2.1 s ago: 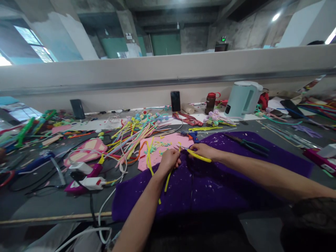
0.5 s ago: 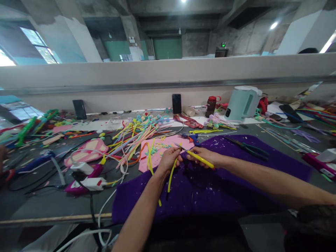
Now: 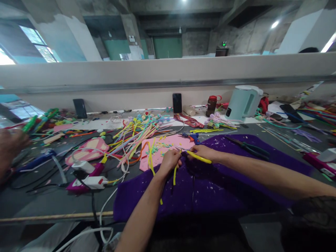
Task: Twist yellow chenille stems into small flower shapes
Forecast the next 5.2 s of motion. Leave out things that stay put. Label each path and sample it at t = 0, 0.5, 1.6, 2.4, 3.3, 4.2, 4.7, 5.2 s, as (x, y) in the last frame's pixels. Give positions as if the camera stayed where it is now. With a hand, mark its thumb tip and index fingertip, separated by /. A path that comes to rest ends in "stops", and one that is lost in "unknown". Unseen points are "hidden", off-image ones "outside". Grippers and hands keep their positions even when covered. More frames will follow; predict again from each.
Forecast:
scissors with red and yellow handles: (195, 155) (197, 158) (201, 157) (196, 155) (196, 157) (202, 152) (196, 157) (194, 156)
plain yellow chenille stem: (175, 169) (174, 167) (175, 162) (176, 160) (176, 161) (178, 154) (177, 158) (178, 155)
left hand: (181, 155)/(181, 160) (182, 151)/(182, 154) (181, 150)/(182, 151) (181, 155)/(181, 161) (182, 152)/(182, 155) (180, 152)/(180, 155) (182, 151)/(183, 151) (181, 154)/(181, 159)

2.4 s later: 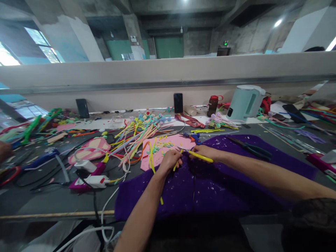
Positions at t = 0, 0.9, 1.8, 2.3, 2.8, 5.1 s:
scissors with red and yellow handles: (197, 155) (198, 157) (203, 152) (198, 157) (195, 156) (203, 151)
plain yellow chenille stem: (177, 160) (178, 161) (179, 154) (178, 158) (179, 155) (181, 148)
left hand: (182, 156)/(182, 161) (183, 152)/(183, 155) (182, 152)/(181, 155) (184, 151)/(184, 151) (182, 154)/(182, 159) (182, 152)/(181, 156)

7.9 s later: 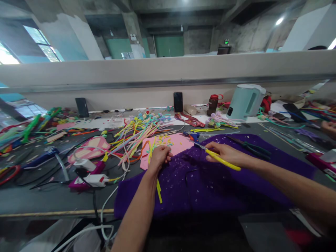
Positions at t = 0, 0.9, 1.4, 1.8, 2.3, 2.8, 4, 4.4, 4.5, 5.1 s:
scissors with red and yellow handles: (216, 155) (242, 163) stops
yellow chenille stem with flower head: (202, 130) (202, 130) (202, 130) (202, 130) (202, 130) (202, 130) (199, 129) (202, 126) (203, 125) (208, 119)
left hand: (172, 149)/(172, 152) (175, 148)/(173, 150) (179, 150)/(177, 153) (180, 149)/(178, 151) (181, 150)/(178, 151) (182, 151)/(179, 152) (167, 155)/(166, 155) (157, 159)/(158, 159) (153, 159)/(155, 159) (152, 150)/(154, 147)
right hand: (208, 159)/(207, 152) (205, 161)/(202, 156) (178, 148)/(179, 149) (180, 147)/(183, 150) (181, 148)/(183, 150) (181, 149)/(183, 153) (204, 128)/(202, 128) (195, 130)/(191, 125) (195, 130)/(190, 125) (200, 115)/(199, 115)

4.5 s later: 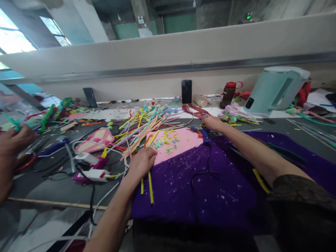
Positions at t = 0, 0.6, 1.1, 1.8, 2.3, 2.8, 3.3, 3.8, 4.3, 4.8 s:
yellow chenille stem with flower head: (214, 120) (222, 113) (185, 143) (168, 169) (167, 173) (170, 172) (175, 171) stops
left hand: (155, 156)/(158, 156) (154, 148)/(156, 143) (161, 138)/(163, 134) (168, 146)/(168, 143) (168, 146)/(169, 144) (170, 146)/(171, 147) (172, 148)/(175, 149) (171, 150)/(173, 151) (175, 152)/(174, 153) (173, 150)/(176, 152)
right hand: (204, 125)/(198, 118) (212, 107)/(210, 107) (190, 120)/(189, 119) (167, 150)/(170, 152) (167, 156)/(171, 157) (176, 141)/(178, 142) (172, 145)/(173, 145) (172, 147)/(172, 147) (174, 147)/(177, 149) (174, 148)/(174, 148)

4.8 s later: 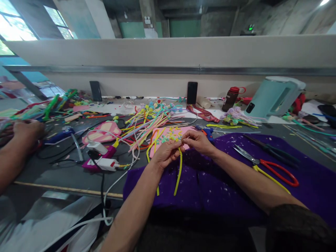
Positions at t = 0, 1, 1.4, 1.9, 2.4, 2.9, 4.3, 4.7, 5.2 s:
small blue hot glue gun: (207, 131) (207, 131) (207, 131) (207, 131) (207, 131) (207, 131) hidden (208, 130) (210, 123)
right hand: (183, 141)/(183, 142) (185, 141)/(187, 143) (184, 142)/(182, 143) (185, 142)/(184, 144) (185, 144)/(183, 144) (186, 141)/(187, 142) (195, 127)/(195, 132) (206, 134)/(213, 138) (215, 126)/(214, 129)

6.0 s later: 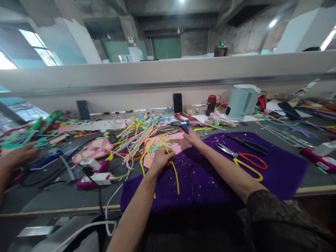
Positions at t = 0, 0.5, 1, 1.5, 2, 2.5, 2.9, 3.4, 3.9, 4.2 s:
yellow chenille stem with flower head: (175, 169) (174, 168) (174, 168) (175, 168) (176, 168) (176, 168) (175, 169) (177, 168) (182, 170) (182, 171)
small blue hot glue gun: (183, 126) (179, 126) (187, 122) (188, 125) (184, 130) (182, 130) (182, 131) (189, 130) (183, 137) (183, 138)
right hand: (185, 135)/(186, 134) (180, 137)/(181, 133) (189, 135)/(185, 135) (193, 136)/(190, 134) (190, 139)/(185, 138) (189, 143)/(182, 137) (187, 141)/(183, 139) (185, 144)/(186, 142) (181, 150)/(180, 145) (182, 150)/(181, 145)

